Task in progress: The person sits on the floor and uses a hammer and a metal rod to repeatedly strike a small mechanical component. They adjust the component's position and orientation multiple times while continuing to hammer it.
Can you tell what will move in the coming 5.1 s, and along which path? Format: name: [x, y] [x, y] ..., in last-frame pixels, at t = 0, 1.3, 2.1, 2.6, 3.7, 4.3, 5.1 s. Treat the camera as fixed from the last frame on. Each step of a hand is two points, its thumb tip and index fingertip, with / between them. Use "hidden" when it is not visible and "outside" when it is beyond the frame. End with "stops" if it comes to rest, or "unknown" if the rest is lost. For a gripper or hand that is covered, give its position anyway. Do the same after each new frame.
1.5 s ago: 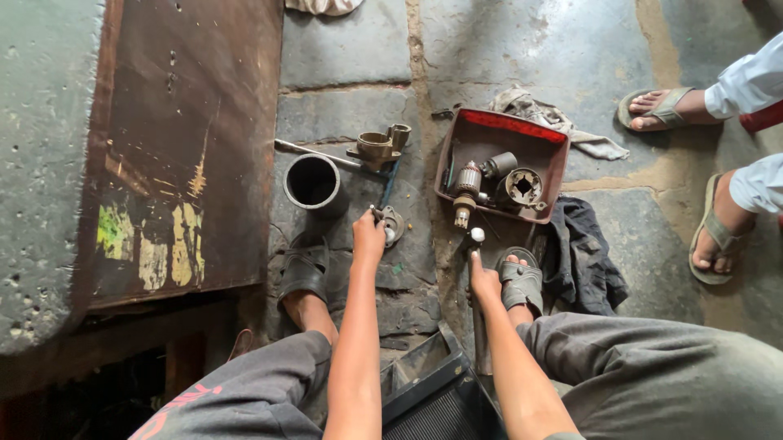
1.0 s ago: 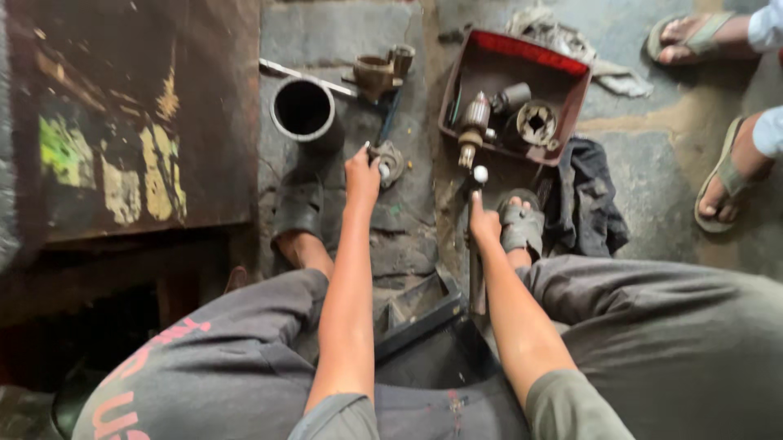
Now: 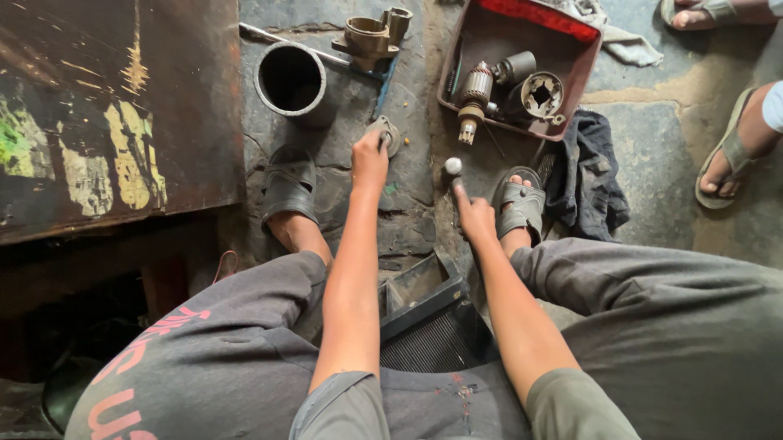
ball-peen hammer: [460, 191] [373, 127] [379, 125] [359, 128] [334, 82] [397, 120] [378, 115]
right hand: [458, 184]/[466, 206] [435, 137]/[443, 167] [437, 141]/[442, 173] [430, 138]/[446, 160] [420, 140]/[431, 149] [439, 146]/[448, 175] [418, 146]/[433, 164]

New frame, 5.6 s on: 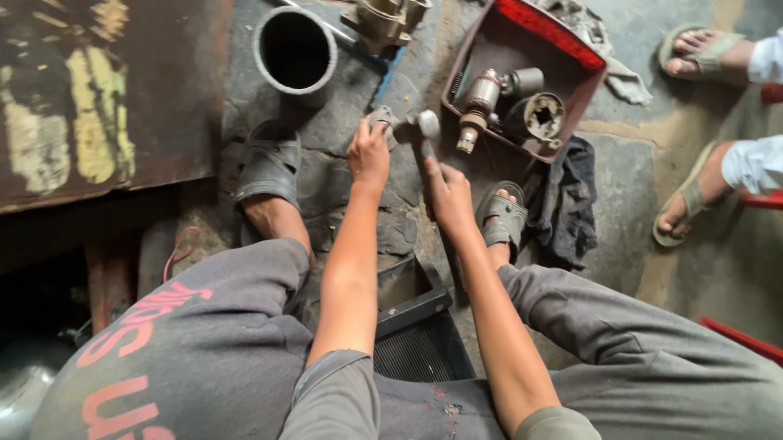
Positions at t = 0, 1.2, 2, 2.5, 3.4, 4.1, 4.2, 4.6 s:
ball-peen hammer: [426, 152] [460, 193] [455, 203] [456, 210] stops
metal rod with flared valve head: [380, 126] [388, 126] [377, 130] [378, 112] outside [404, 79] [389, 74] outside
left hand: [385, 128]/[386, 118] [386, 140]/[377, 127] [378, 141]/[373, 129] [381, 123]/[374, 111] outside outside/[381, 12] [291, 4]/[347, 29] outside
right hand: [431, 153]/[434, 174] [436, 210]/[446, 220] [424, 220]/[437, 221] [429, 204]/[457, 199] [440, 105]/[390, 125] [386, 139]/[398, 121] [384, 140]/[395, 123] [374, 138]/[387, 124]

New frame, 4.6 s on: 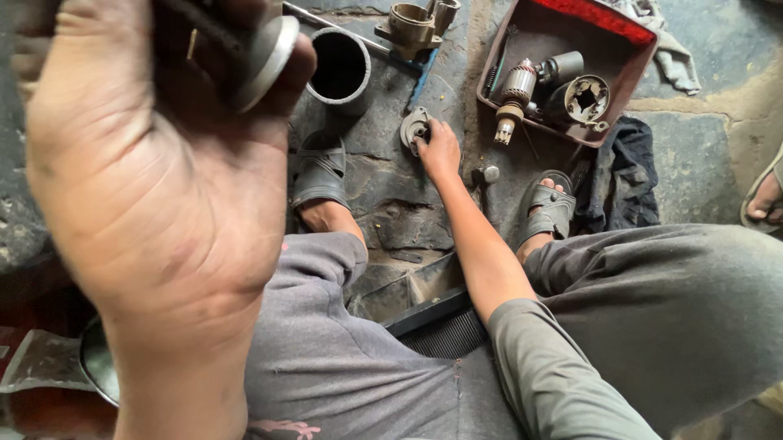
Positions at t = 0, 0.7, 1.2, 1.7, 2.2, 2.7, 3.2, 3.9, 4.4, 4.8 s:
metal rod with flared valve head: [220, 34] [180, 37] [231, 33] [445, 156] [453, 118] [383, 91] [379, 90] [390, 92] [378, 93] [377, 99]
small oval metal end cover: [416, 131] [416, 130] [419, 137] [419, 137] [425, 145] [416, 131] stops
left hand: [91, 39]/[172, 41] [57, 81]/[153, 84] [52, 3]/[182, 21] [449, 81]/[473, 127] [438, 177]/[451, 158] [377, 154]/[386, 120] [377, 145]/[386, 107] [379, 149]/[390, 100] [372, 146]/[383, 99] [374, 145]/[384, 102]
right hand: [416, 139]/[428, 124] [418, 138]/[428, 130] [436, 141]/[445, 133] [457, 146]/[463, 145] [422, 141]/[430, 124] [415, 141]/[425, 126] [412, 141]/[420, 126] stops

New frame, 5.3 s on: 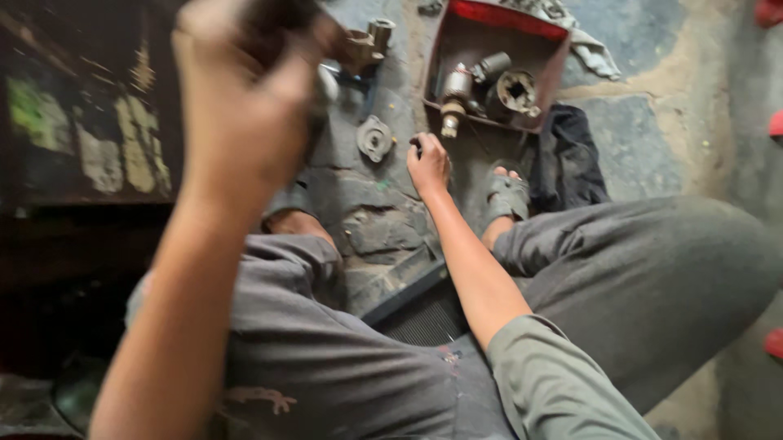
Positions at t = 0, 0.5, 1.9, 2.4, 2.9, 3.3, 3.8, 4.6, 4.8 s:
metal rod with flared valve head: [312, 61] [182, 140] [292, 70] [345, 58] [355, 65] [315, 64] [279, 92] [304, 59] [332, 98]
motor armature with pinion gear: [455, 97] [455, 97] [434, 81] [411, 81] [412, 77] [451, 46] [477, 50] [450, 55] [446, 69]
left hand: [331, 18]/[325, 23] [136, 118]/[141, 79] [332, 85]/[327, 51] [406, 92]/outside [397, 99]/outside [385, 79]/outside [335, 106]/[326, 62] [329, 79]/[310, 54] [336, 124]/[331, 118]
right hand: [414, 146]/[416, 142] [437, 119]/[445, 110] [422, 95]/[437, 70] [406, 76]/[398, 46] [405, 103]/[388, 55] [428, 47]/[423, 28] [453, 57]/[478, 47] [436, 91]/[458, 67] [465, 115]/[474, 114]

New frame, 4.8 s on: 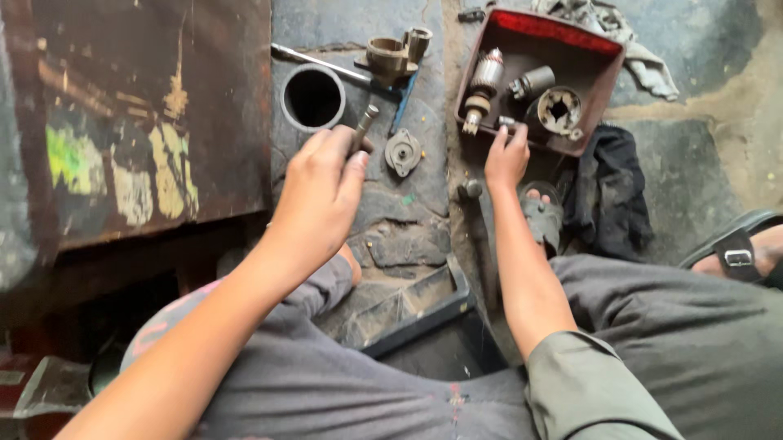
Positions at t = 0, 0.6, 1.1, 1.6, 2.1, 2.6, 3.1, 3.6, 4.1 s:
ball-peen hammer: [475, 220] [473, 208] [467, 203] [470, 200] stops
metal rod with flared valve head: [361, 132] [403, 194] [443, 228] [446, 231] [431, 220] [427, 228] [412, 212] [395, 179] [402, 148]
left hand: [363, 159]/[359, 151] [407, 210]/[404, 197] [442, 243]/[440, 230] [445, 249]/[447, 235] [437, 236]/[431, 230] [437, 238]/[433, 219] [427, 218]/[423, 208] [402, 178]/[396, 170] [407, 137]/[401, 132]
right hand: [501, 128]/[510, 126] [455, 194]/[478, 194] [457, 195]/[480, 193] [457, 193]/[479, 190] [458, 194]/[480, 190] [457, 193]/[479, 189] [455, 192]/[477, 190] [448, 184]/[473, 187] [450, 175]/[469, 187]

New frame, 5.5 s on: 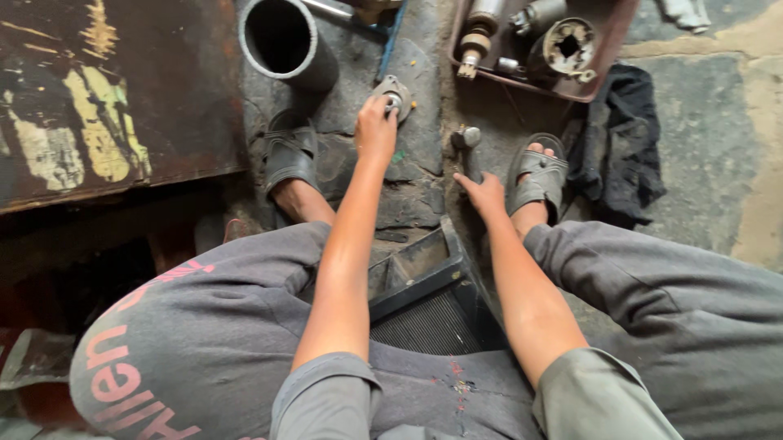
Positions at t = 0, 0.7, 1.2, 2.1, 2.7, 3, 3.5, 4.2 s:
ball-peen hammer: [472, 166] [470, 149] [435, 95] [427, 111] [453, 85] [439, 55] [476, 123] [478, 141]
metal rod with flared valve head: [390, 104] [391, 107] [401, 90] [398, 90] [399, 92] [399, 92] [345, 123] [407, 173]
left hand: [395, 109]/[388, 97] [399, 113]/[393, 102] [407, 102]/[402, 94] [406, 101]/[403, 91] [406, 101]/[406, 89] [407, 106]/[404, 93] [358, 125]/[354, 124] [394, 136]/[386, 121]
right hand: [453, 171]/[475, 175] [470, 145]/[467, 176] [438, 97]/[462, 124] [436, 110]/[449, 128] [431, 101]/[439, 125] [453, 81]/[462, 88] [478, 124]/[490, 149] [468, 163]/[484, 162]

